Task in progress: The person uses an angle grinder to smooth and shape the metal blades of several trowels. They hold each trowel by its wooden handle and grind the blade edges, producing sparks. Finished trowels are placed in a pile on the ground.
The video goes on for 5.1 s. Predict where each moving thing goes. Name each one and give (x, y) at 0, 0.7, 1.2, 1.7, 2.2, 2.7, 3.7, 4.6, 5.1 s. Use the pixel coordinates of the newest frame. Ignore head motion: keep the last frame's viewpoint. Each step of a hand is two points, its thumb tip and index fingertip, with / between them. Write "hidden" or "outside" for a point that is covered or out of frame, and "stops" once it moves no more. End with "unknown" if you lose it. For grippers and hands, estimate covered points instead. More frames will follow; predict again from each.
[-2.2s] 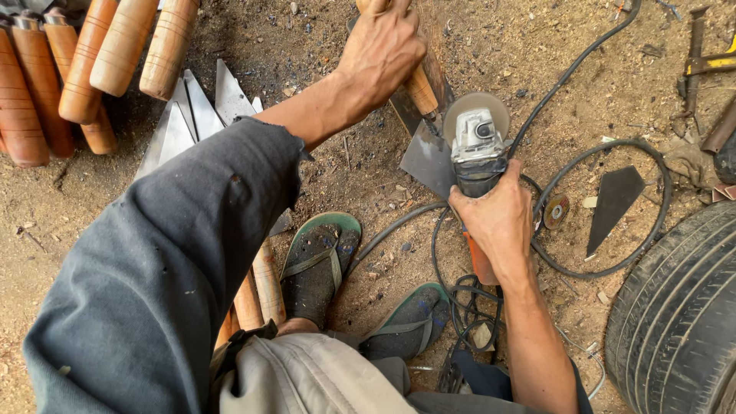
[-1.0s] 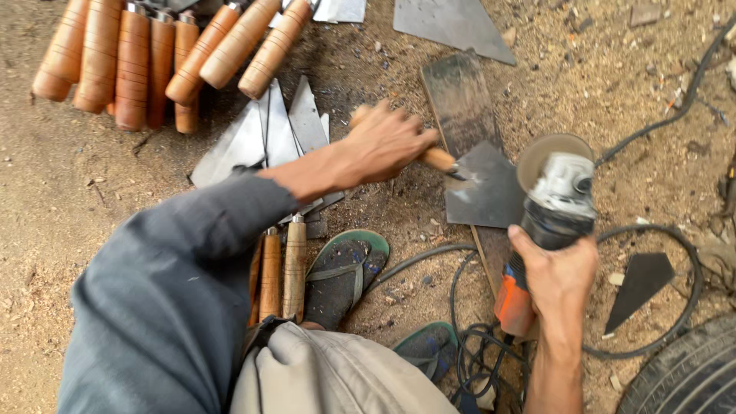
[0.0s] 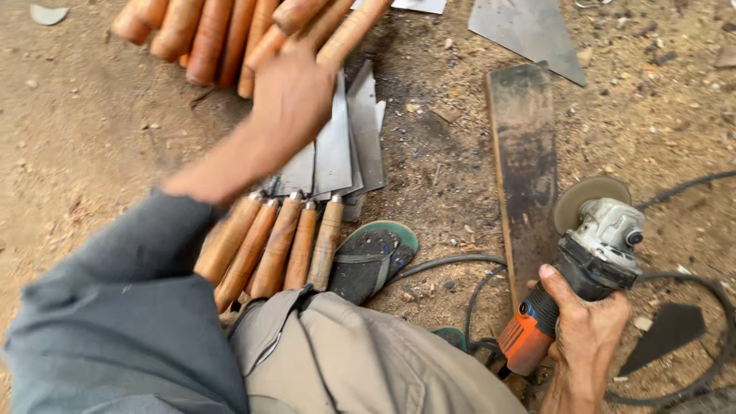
orange and black angle grinder: (582, 270) (558, 267) (597, 290) (548, 279) (548, 277) (544, 275) (566, 247) (578, 239) (568, 251)
steel trowel with wooden handle: (287, 176) (332, 172) (541, 197) (548, 200) (548, 202) (547, 200) (549, 193) (553, 188) (551, 195)
left hand: (328, 86)/(322, 69) (318, 198)/(321, 172) (492, 268)/(493, 246) (502, 281)/(505, 266) (502, 283)/(503, 269) (503, 277)/(502, 263) (494, 268)/(493, 252) (507, 269)/(510, 252) (513, 276)/(512, 260)
right hand: (548, 269)/(560, 262) (528, 270)/(542, 261) (557, 287)/(603, 280) (522, 290)/(564, 284) (520, 285)/(567, 283) (520, 282)/(569, 280) (537, 262)/(585, 257) (549, 253)/(602, 251) (538, 263)/(590, 263)

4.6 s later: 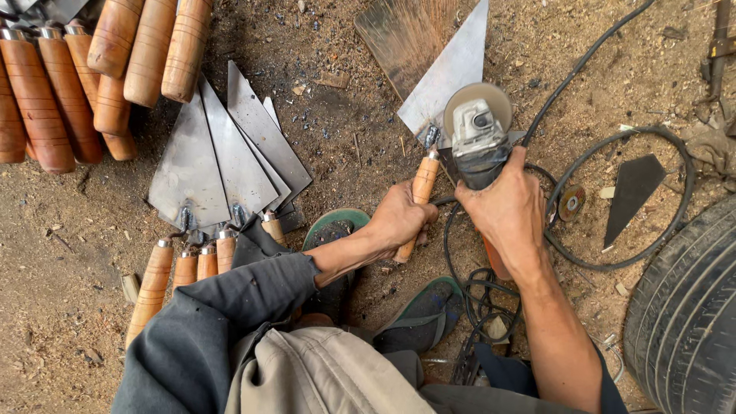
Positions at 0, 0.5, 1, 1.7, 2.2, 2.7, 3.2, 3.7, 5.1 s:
orange and black angle grinder: (482, 160) (479, 175) (481, 176) (478, 183) (487, 183) (484, 189) (481, 195) (485, 182) (501, 162)
left hand: (437, 216)/(436, 199) (445, 220)/(440, 204) (449, 221)/(445, 201) (448, 217)/(441, 202) (447, 218)/(440, 201) (448, 218)/(440, 203) (448, 220)/(438, 204) (446, 219)/(438, 205) (428, 40)/(408, 36)
right hand: (463, 186)/(508, 160) (457, 200)/(503, 176) (459, 199)/(504, 178) (458, 206)/(497, 187) (463, 208)/(500, 185) (463, 214)/(501, 192) (462, 219)/(503, 196) (466, 204)/(505, 182) (478, 186)/(518, 160)

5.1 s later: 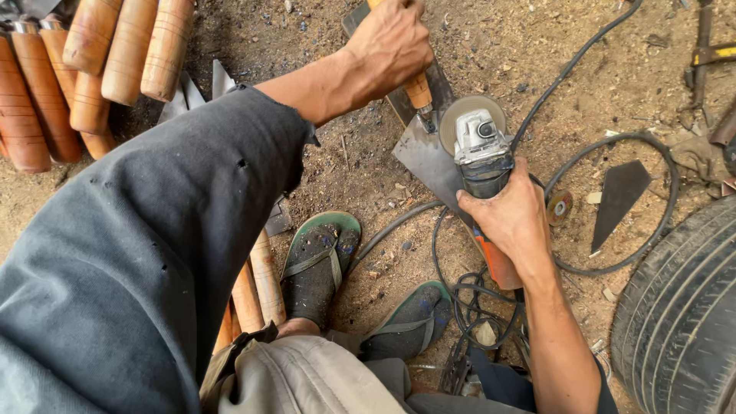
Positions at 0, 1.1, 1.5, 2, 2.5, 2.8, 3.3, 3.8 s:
orange and black angle grinder: (485, 173) (474, 163) (470, 153) (465, 149) (465, 148) (473, 151) (473, 154) (476, 161)
left hand: (413, 52)/(393, 48) (406, 66)/(387, 59) (408, 61)/(386, 57) (408, 64)/(388, 59) (409, 66)/(391, 58) (412, 65)/(390, 58) (405, 60)/(385, 54) (401, 60)/(382, 57)
right hand: (463, 196)/(502, 170) (456, 189)/(498, 156) (452, 181)/(492, 148) (449, 175)/(486, 145) (447, 173)/(483, 144) (449, 174)/(493, 146) (451, 177)/(490, 150) (454, 183)/(495, 162)

